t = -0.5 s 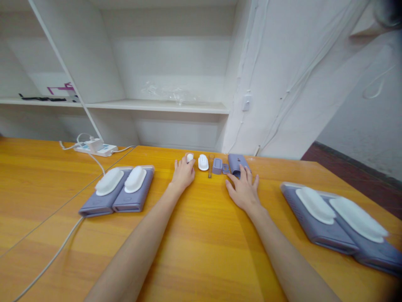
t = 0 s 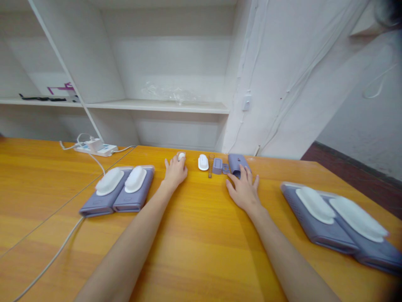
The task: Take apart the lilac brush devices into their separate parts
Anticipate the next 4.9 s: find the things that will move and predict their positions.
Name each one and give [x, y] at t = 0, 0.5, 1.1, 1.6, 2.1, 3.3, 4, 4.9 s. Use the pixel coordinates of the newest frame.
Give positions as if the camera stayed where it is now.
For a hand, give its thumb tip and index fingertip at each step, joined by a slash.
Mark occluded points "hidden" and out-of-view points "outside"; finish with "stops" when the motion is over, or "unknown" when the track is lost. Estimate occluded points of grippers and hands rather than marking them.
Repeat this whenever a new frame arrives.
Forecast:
white oval brush head: [203, 162] [203, 162] [200, 160] [192, 158] stops
thin metal tweezers: [210, 167] [210, 167] [210, 167] [210, 167] hidden [206, 158] [207, 157] [208, 167]
hollow lilac shell: [237, 163] [237, 163] [237, 163] [237, 163] [241, 163] [248, 165] [247, 164] [249, 166]
left hand: [185, 167]/[186, 157] [189, 165]/[188, 158] [198, 166]/[199, 165] [193, 165]/[193, 164] [218, 173]/[221, 166] [218, 176]/[220, 165] [219, 177]/[220, 164] [201, 188]/[200, 178]
right hand: [228, 180]/[228, 175] [228, 180]/[228, 176] [229, 181]/[229, 175] [229, 180]/[228, 175] [231, 180]/[232, 174] [228, 179]/[232, 171] [240, 177]/[245, 175] [234, 185]/[233, 182]

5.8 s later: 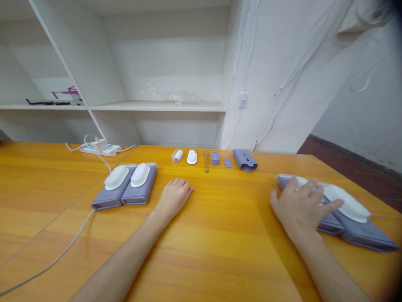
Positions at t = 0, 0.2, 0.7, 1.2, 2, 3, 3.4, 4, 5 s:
lilac brush device: [307, 200] [303, 199] [236, 193] [229, 204] [226, 201] [233, 194] [233, 195] [224, 200] [229, 201]
clear plastic cap: [286, 176] [284, 176] [214, 185] [206, 201] [203, 200] [196, 190] [192, 185] [184, 185] [184, 185]
white roller: hidden hidden [214, 184] [206, 200] [204, 198] [212, 191] [212, 191] [204, 207] [208, 200]
left hand: [191, 189]/[187, 192] [191, 189]/[187, 191] [203, 201]/[197, 181] [215, 228]/[209, 187] [216, 225]/[206, 191] [202, 198]/[196, 176] [193, 193]/[192, 173] [220, 223]/[215, 186] [220, 219]/[206, 203]
right hand: [278, 188]/[291, 178] [271, 193]/[279, 181] [247, 197]/[249, 185] [236, 208]/[238, 189] [225, 216]/[233, 190] [234, 207]/[241, 185] [234, 206]/[241, 185] [229, 210]/[232, 187] [232, 212]/[238, 191]

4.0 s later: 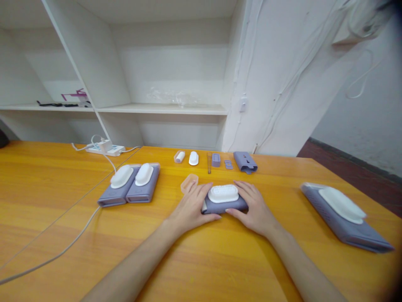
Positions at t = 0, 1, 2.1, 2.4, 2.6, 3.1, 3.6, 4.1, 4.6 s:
lilac brush device: [224, 200] [229, 200] [230, 208] [230, 207] [234, 206] [234, 203] stops
clear plastic cap: [190, 184] [190, 184] [190, 184] [190, 184] [190, 184] [190, 184] [189, 182] [191, 184] [181, 178]
white roller: [205, 206] [209, 199] [208, 209] [207, 207] [209, 206] [208, 201] [187, 178] [191, 181] [181, 175]
left hand: [220, 220]/[216, 186] [220, 216]/[207, 202] [220, 227]/[206, 206] [220, 225]/[204, 205] [221, 223]/[204, 204] [207, 191]/[199, 188] [188, 181]/[189, 169] [191, 189]/[191, 177] [183, 183]/[177, 178]
right hand: [229, 209]/[232, 187] [232, 210]/[238, 191] [232, 208]/[235, 196] [233, 206]/[236, 195] [235, 204]/[239, 194] [236, 202]/[239, 192] stops

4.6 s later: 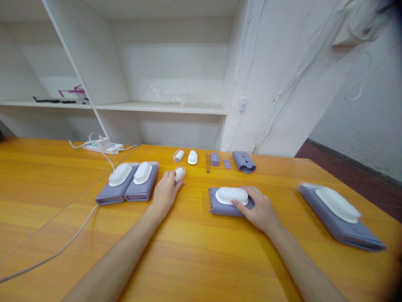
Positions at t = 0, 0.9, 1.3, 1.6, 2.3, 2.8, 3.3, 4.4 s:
clear plastic cap: [180, 177] [176, 171] [174, 167] stops
white roller: [180, 174] [176, 167] [174, 164] stops
left hand: [182, 182]/[176, 177] [177, 175]/[175, 174] [174, 171]/[173, 170] [174, 170]/[173, 169] [174, 170]/[173, 168] [174, 171]/[173, 168] [174, 171]/[172, 167] [175, 170]/[172, 164]

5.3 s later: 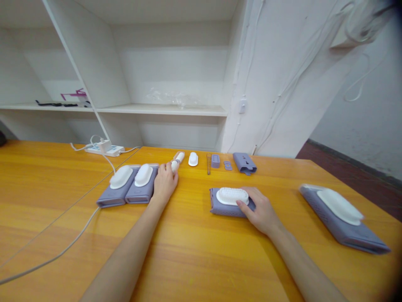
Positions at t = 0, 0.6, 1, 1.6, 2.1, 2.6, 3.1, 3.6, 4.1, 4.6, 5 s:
thin metal tweezers: [209, 164] [209, 164] [209, 164] [209, 164] [209, 164] [209, 164] [209, 164] [208, 162] [196, 161] [182, 163] [186, 164]
left hand: [175, 172]/[172, 166] [175, 172]/[172, 166] [175, 172]/[172, 166] [176, 172]/[172, 166] [176, 172]/[172, 166] [177, 171]/[173, 165] [213, 175]/[213, 170] [204, 174]/[206, 175] [194, 169]/[194, 170] [189, 172]/[187, 171] [193, 175]/[190, 176]

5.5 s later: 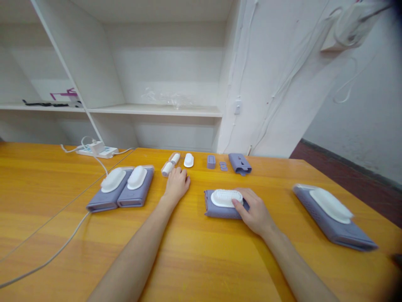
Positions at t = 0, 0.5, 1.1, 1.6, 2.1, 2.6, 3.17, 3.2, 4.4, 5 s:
left hand: [188, 176]/[186, 178] [189, 177]/[187, 178] [190, 178]/[189, 180] [191, 183]/[189, 183] [189, 183]/[189, 183] [189, 183]/[189, 183] [189, 183]/[189, 184] [189, 183]/[189, 184] [190, 183]/[190, 183] [200, 186]/[197, 182]

